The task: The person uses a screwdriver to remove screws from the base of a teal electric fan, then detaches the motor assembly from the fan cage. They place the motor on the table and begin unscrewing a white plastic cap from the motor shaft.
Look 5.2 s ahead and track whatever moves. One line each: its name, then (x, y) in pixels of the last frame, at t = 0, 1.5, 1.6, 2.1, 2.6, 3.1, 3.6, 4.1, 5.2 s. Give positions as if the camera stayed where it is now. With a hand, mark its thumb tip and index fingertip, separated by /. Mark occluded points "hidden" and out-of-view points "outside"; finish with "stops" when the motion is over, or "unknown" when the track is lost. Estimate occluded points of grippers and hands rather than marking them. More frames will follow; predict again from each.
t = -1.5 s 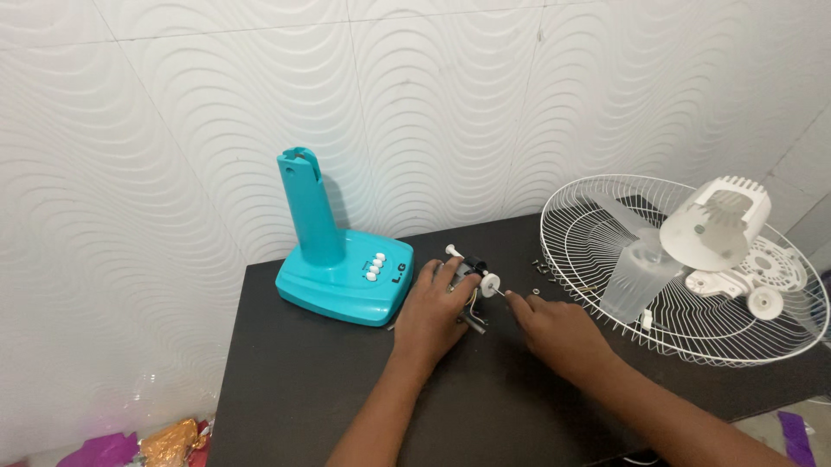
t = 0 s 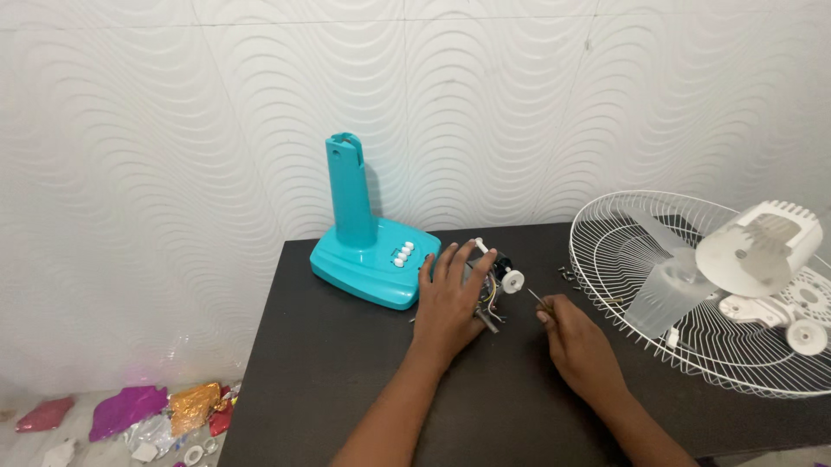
metal fan motor with white cap: (480, 284) (500, 304) (498, 304) (493, 298) (493, 296) (488, 292) (484, 288) (486, 289) (495, 299)
yellow-handled screwdriver: (545, 306) (575, 325) (576, 325) (566, 320) (558, 324) (572, 327) (582, 325) (582, 324) (599, 294)
left hand: (490, 309)/(494, 253) (510, 336)/(478, 253) (507, 333)/(473, 251) (496, 309)/(452, 249) (501, 319)/(452, 252) (500, 319)/(453, 254) (490, 311)/(449, 251) (497, 321)/(448, 246) (469, 274)/(479, 264)
right hand: (541, 315)/(546, 310) (536, 325)/(546, 292) (537, 324)/(548, 292) (542, 326)/(547, 294) (542, 333)/(548, 301) (544, 328)/(544, 294) (549, 328)/(548, 295) (549, 327)/(551, 294) (557, 287)/(549, 279)

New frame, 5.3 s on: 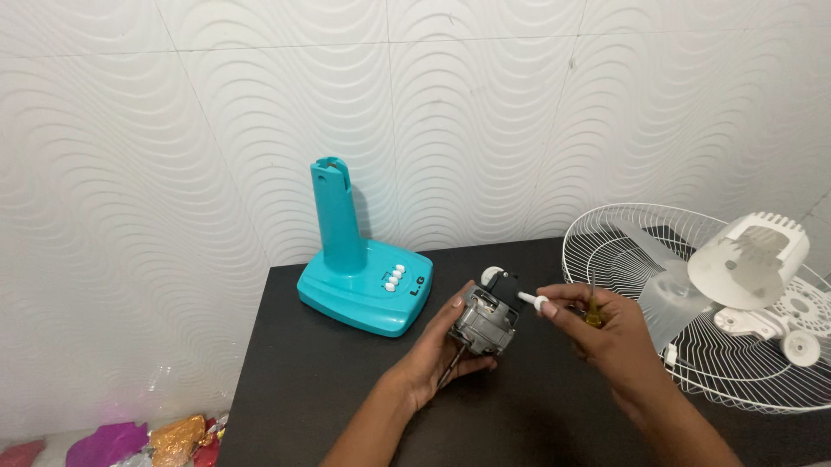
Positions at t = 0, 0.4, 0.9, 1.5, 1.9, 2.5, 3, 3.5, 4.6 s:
metal fan motor with white cap: (487, 318) (460, 297) (441, 288) (465, 307) (471, 305) (478, 307) (490, 318) stops
yellow-handled screwdriver: (592, 310) (599, 327) (562, 339) (546, 340) (572, 335) (568, 338) (566, 343) (562, 340) (539, 321)
left hand: (458, 295)/(471, 285) (424, 282)/(479, 308) (405, 282)/(467, 304) (447, 292)/(475, 306) (487, 330)/(469, 280) (467, 337)/(496, 285) (472, 321)/(509, 294) (466, 323)/(501, 287) (471, 325)/(502, 291)
right hand: (547, 308)/(538, 298) (563, 324)/(554, 313) (558, 351)/(551, 319) (533, 361)/(529, 341) (571, 340)/(568, 304) (560, 340)/(556, 322) (551, 340)/(548, 317) (551, 339)/(548, 311) (513, 327)/(520, 298)

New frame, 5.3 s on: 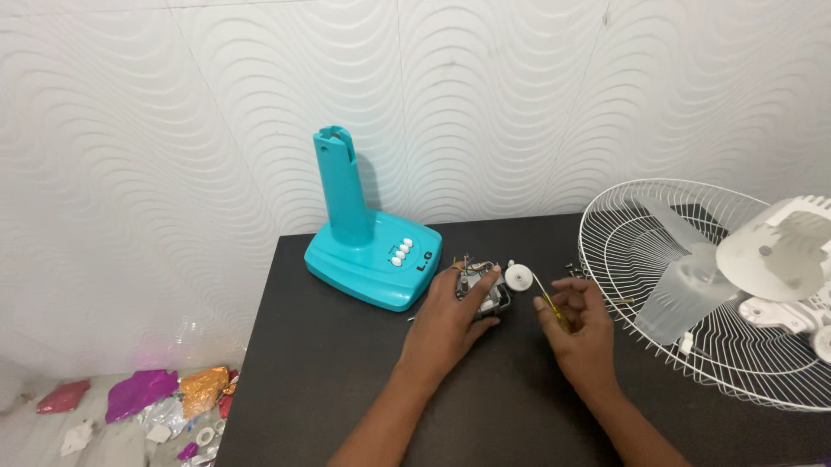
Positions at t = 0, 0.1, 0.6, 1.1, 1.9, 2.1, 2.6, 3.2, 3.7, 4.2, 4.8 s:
yellow-handled screwdriver: (556, 310) (549, 302) (549, 305) (554, 303) (558, 315) (563, 317) (569, 321) (560, 318) (544, 304) (557, 314) (541, 300)
left hand: (495, 323)/(499, 270) (492, 320)/(493, 267) (483, 310)/(498, 278) (480, 316)/(494, 276) (488, 307)/(506, 277) (490, 303)/(514, 283) (480, 310)/(510, 286) (482, 311)/(510, 288) (482, 311)/(508, 288) (490, 317)/(522, 298) (499, 330)/(522, 288)
right hand: (539, 303)/(552, 286) (548, 305)/(549, 298) (543, 310)/(545, 291) (551, 309)/(549, 294) (545, 311)/(550, 297) (549, 310)/(550, 298) (556, 322)/(556, 303) (546, 322)/(546, 303) (544, 311)/(548, 305) (548, 322)/(552, 303) (554, 315)/(542, 301)

